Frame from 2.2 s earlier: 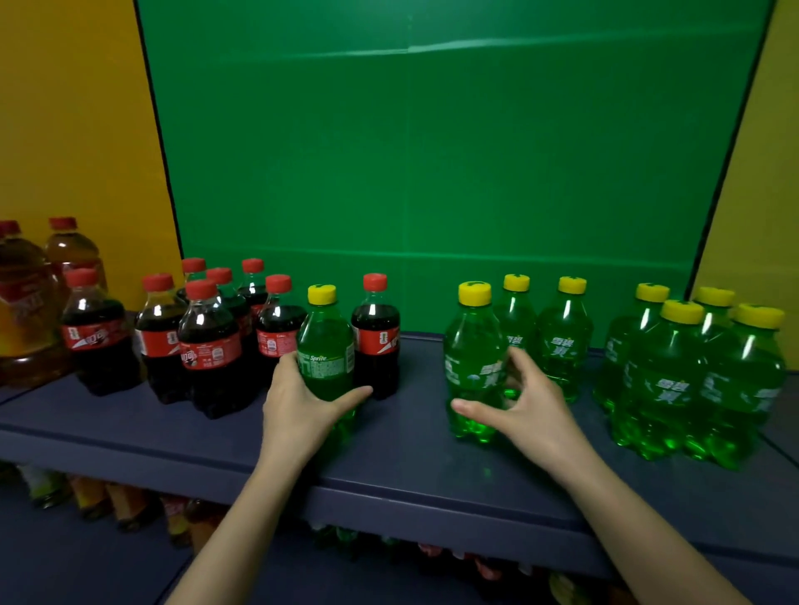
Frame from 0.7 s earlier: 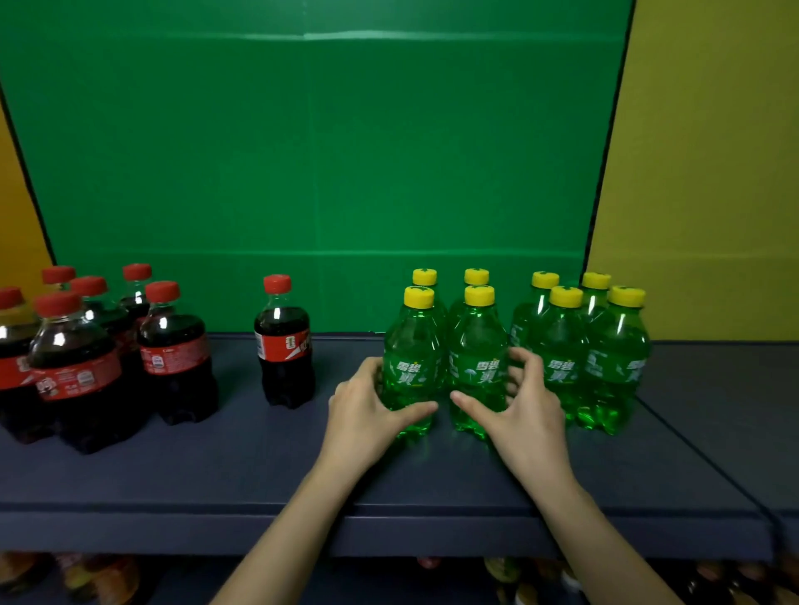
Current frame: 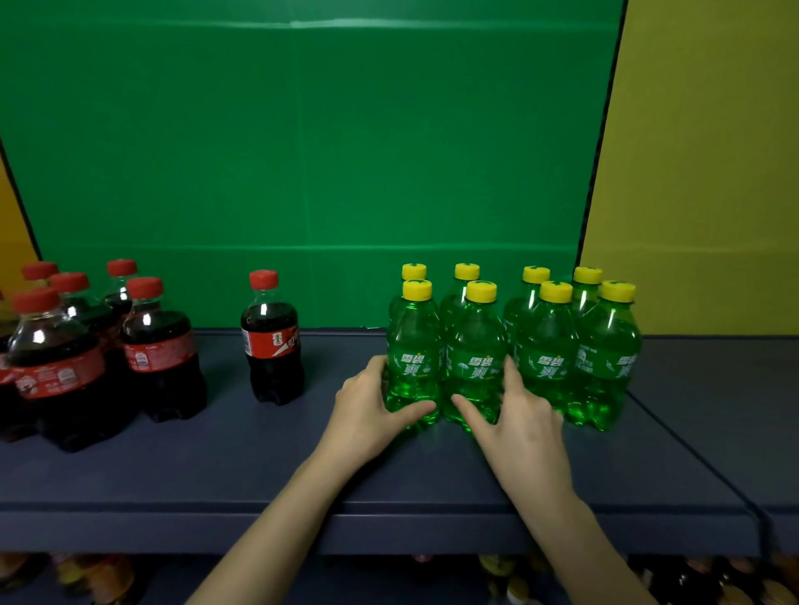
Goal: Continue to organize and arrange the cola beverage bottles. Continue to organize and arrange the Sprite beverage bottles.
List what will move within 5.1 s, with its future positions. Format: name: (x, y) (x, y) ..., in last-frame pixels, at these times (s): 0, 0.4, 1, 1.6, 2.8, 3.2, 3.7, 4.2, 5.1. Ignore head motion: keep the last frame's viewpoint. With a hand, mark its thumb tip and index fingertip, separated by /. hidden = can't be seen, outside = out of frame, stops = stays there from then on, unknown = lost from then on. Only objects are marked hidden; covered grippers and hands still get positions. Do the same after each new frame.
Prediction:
small cola bottle with red cap: (271, 337) (271, 337) (271, 337) (277, 336) (290, 330) (290, 326) (265, 311) stops
small cola bottle with red cap: (161, 349) (161, 349) (161, 349) (175, 347) (225, 329) (232, 328) (223, 316) stops
small cola bottle with red cap: (60, 371) (60, 371) (60, 371) (60, 371) (60, 371) (60, 371) (60, 371) (59, 370) (209, 355)
small cola bottle with red cap: (8, 374) (8, 374) (8, 374) (8, 374) (8, 374) (8, 374) (8, 374) (5, 361) (65, 341)
left hand: (436, 400)/(407, 360) (414, 400)/(381, 360) (180, 405)/(114, 348) (204, 377)/(172, 342) (241, 363)/(220, 321) (245, 364)/(223, 324) (110, 415)/(101, 392) outside (65, 392)/(75, 330)
right hand: (456, 381)/(517, 336) (481, 401)/(504, 360) (271, 382)/(283, 341) (251, 380)/(275, 328) (265, 366)/(304, 323) (265, 362)/(307, 322) (218, 369)/(216, 332) outside/(94, 341) (166, 390)/(209, 333)

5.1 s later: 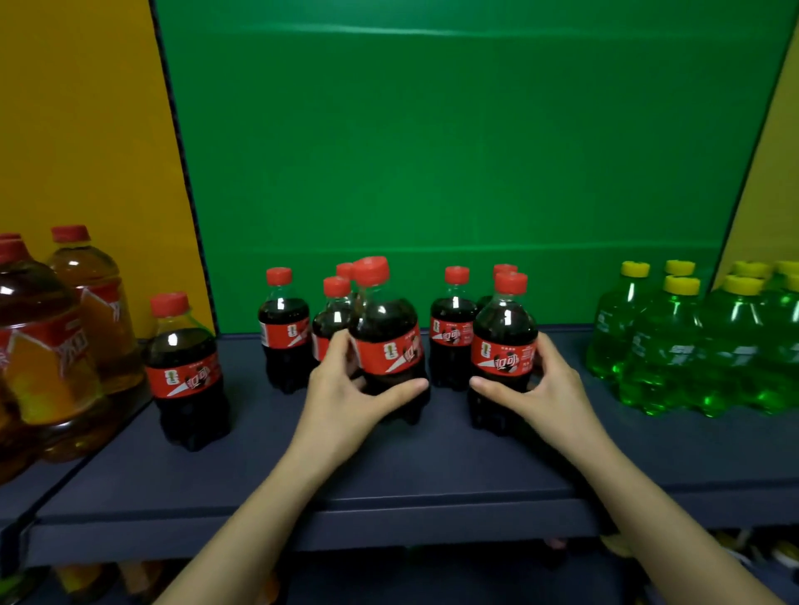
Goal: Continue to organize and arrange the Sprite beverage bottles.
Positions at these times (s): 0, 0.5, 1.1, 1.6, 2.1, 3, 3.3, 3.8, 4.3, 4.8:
small cola bottle with red cap: (504, 353) (532, 353) (515, 353) stops
small cola bottle with red cap: (386, 343) (458, 344) (457, 352) stops
small cola bottle with red cap: (333, 337) (333, 337) (333, 337) (333, 337) (333, 337) (312, 329) (316, 327) (335, 326) (342, 326) (328, 317)
small cola bottle with red cap: (351, 299) (351, 299) (351, 299) (351, 299) (351, 299) (357, 320) (369, 324) (381, 325) (389, 325) (369, 315)
left hand: (427, 391)/(389, 332) (468, 387)/(450, 341) (469, 393)/(450, 344) (446, 407)/(435, 377) (339, 373)/(306, 330) (327, 357)/(301, 325) (328, 356)/(302, 327) (349, 356)/(325, 326) (353, 360)/(331, 327) (203, 399)/(197, 410)
right hand: (471, 387)/(500, 332) (505, 387)/(527, 335) (499, 389)/(521, 336) (512, 379)/(546, 341) (386, 358)/(374, 330) (338, 348)/(371, 309) (354, 352)/(388, 306) (365, 355)/(401, 324) (373, 357)/(411, 322) (297, 367)/(298, 331)

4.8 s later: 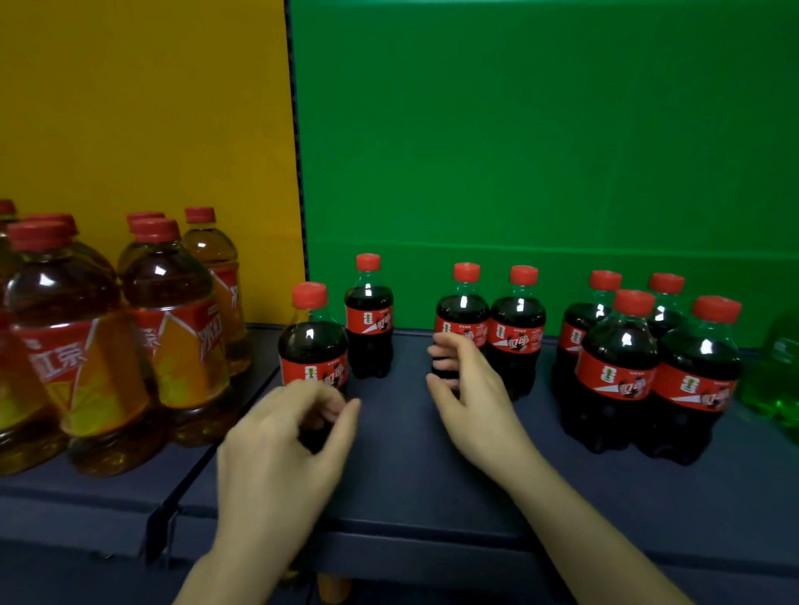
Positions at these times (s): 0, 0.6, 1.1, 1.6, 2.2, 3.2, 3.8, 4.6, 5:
small cola bottle with red cap: (370, 316) (372, 317) (456, 337) (528, 368) (533, 367) (496, 377) hidden hidden hidden
small cola bottle with red cap: (313, 363) (315, 366) (389, 337) (463, 362) (470, 360) (433, 368) hidden hidden hidden
iced black tea bottle: hidden (1, 261) (1, 261) (1, 261) (1, 261) (1, 261) (1, 261) outside (11, 279)
left hand: (361, 406)/(348, 416) (356, 398)/(299, 347) (427, 381)/(378, 317) (486, 402)/(455, 339) (479, 409)/(454, 360) (126, 411)/(130, 430) outside (10, 314)/outside (33, 309)/(21, 287)
right hand: (428, 373)/(428, 333) (347, 349)/(384, 307) (421, 372)/(470, 315) (497, 402)/(548, 347) (509, 407)/(558, 360) (330, 440)/(312, 444) outside outside outside

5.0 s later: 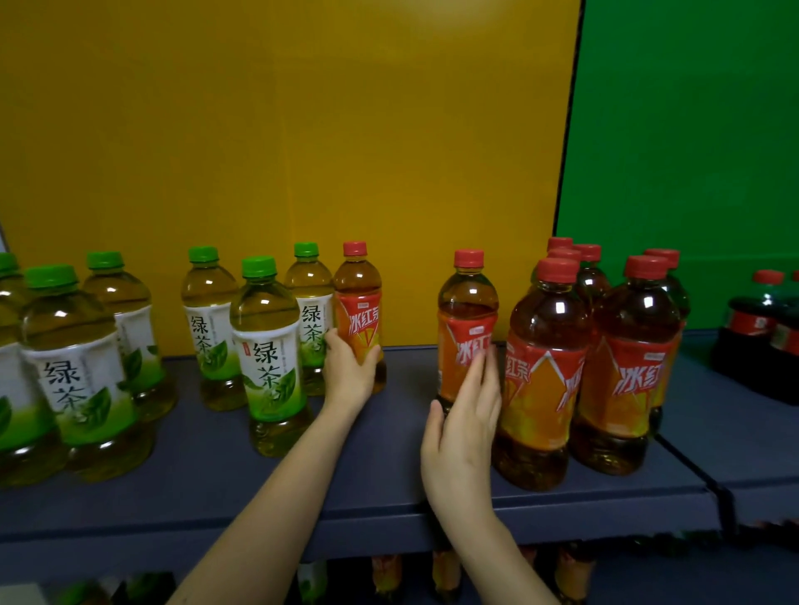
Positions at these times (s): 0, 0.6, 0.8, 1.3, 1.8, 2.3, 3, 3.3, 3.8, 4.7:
iced black tea bottle: (358, 317) (356, 319) (356, 322) (366, 323) (366, 321) (359, 280) stops
iced black tea bottle: (467, 339) (436, 327) (425, 323) (419, 319) (419, 319) (423, 292) stops
iced black tea bottle: (544, 374) (544, 374) (544, 374) (544, 374) (544, 374) (544, 374) (541, 369) (481, 380) (373, 358) (365, 348)
iced black tea bottle: (627, 367) (627, 367) (627, 367) (627, 367) (627, 367) (627, 367) (626, 366) (634, 380) (454, 350) (425, 345)
left hand: (375, 344)/(340, 325) (378, 350)/(345, 330) (377, 353)/(348, 332) (384, 357)/(362, 331) (385, 356)/(362, 332) (468, 416)/(457, 384) (581, 424)/(506, 369) (525, 445)/(464, 374) (405, 414)/(367, 359) (389, 401)/(357, 356)
right hand: (434, 395)/(484, 340) (412, 360)/(457, 327) (397, 354)/(443, 325) (404, 350)/(443, 324) (400, 353)/(445, 325) (508, 444)/(490, 407) (586, 411)/(639, 365) (596, 432)/(634, 376) (424, 395)/(466, 344) (406, 385)/(443, 339)

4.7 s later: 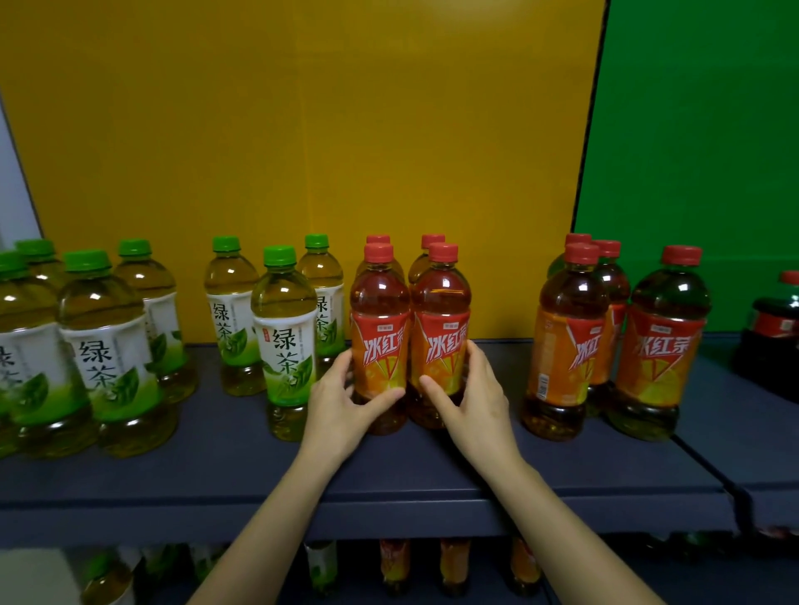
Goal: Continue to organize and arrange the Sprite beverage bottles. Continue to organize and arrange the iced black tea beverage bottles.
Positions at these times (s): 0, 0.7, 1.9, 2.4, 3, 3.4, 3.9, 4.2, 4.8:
iced black tea bottle: (568, 342) (568, 342) (507, 327) (486, 319) (485, 315) stops
iced black tea bottle: (662, 344) (662, 344) (646, 352) (550, 330) (542, 322) (535, 316) (531, 313) (532, 313) (551, 295)
left hand: (402, 390)/(372, 346) (524, 396)/(504, 362) (535, 361)/(481, 319) (508, 350)/(462, 317) (503, 342)/(456, 316) (499, 339)/(451, 318) stops
right hand: (420, 375)/(457, 332) (651, 359)/(683, 330) (618, 394)/(636, 333) (534, 360)/(550, 304) (519, 347)/(548, 309) (511, 350)/(544, 318) (507, 344)/(542, 314) (510, 343)/(541, 314) (540, 370)/(544, 334)

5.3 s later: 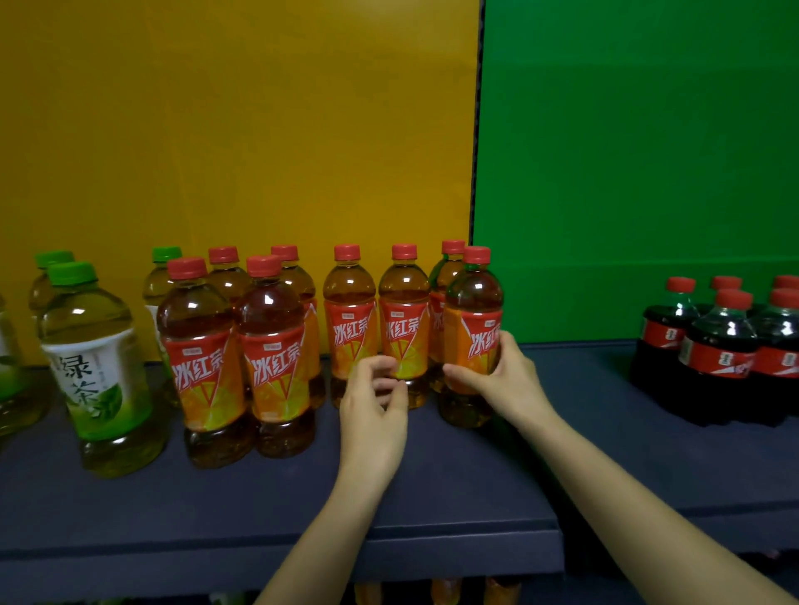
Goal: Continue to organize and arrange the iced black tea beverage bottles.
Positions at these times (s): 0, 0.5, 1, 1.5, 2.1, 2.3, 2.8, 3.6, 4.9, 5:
iced black tea bottle: (472, 337) (554, 329) (559, 333) (546, 329) (429, 352) (425, 353) stops
iced black tea bottle: (446, 306) (472, 308) (484, 318) (473, 341) (357, 358) stops
green tea bottle with white label: (99, 371) (99, 371) (99, 371) (99, 371) (99, 371) (99, 371) (99, 371) (99, 371) (109, 349) (116, 346)
green tea bottle with white label: (161, 299) (161, 299) (161, 299) (161, 299) (161, 299) (161, 299) (161, 299) (161, 299) (174, 329) (179, 327)
left hand: (402, 377)/(401, 357) (487, 352)/(429, 316) (492, 345)/(446, 328) (485, 369)/(429, 347) (398, 389)/(334, 363) (394, 400)/(337, 358) (375, 399)/(334, 369) (72, 505)/(62, 521) (131, 387)/(105, 355) (134, 383)/(113, 353)
right hand: (441, 369)/(476, 326) (522, 360)/(544, 324) (530, 362)/(550, 326) (513, 363)/(534, 322) (393, 382)/(426, 340) (386, 381)/(424, 338) (411, 392)/(433, 353) (356, 419)/(348, 409) (157, 369)/(206, 327) (152, 370)/(203, 330)

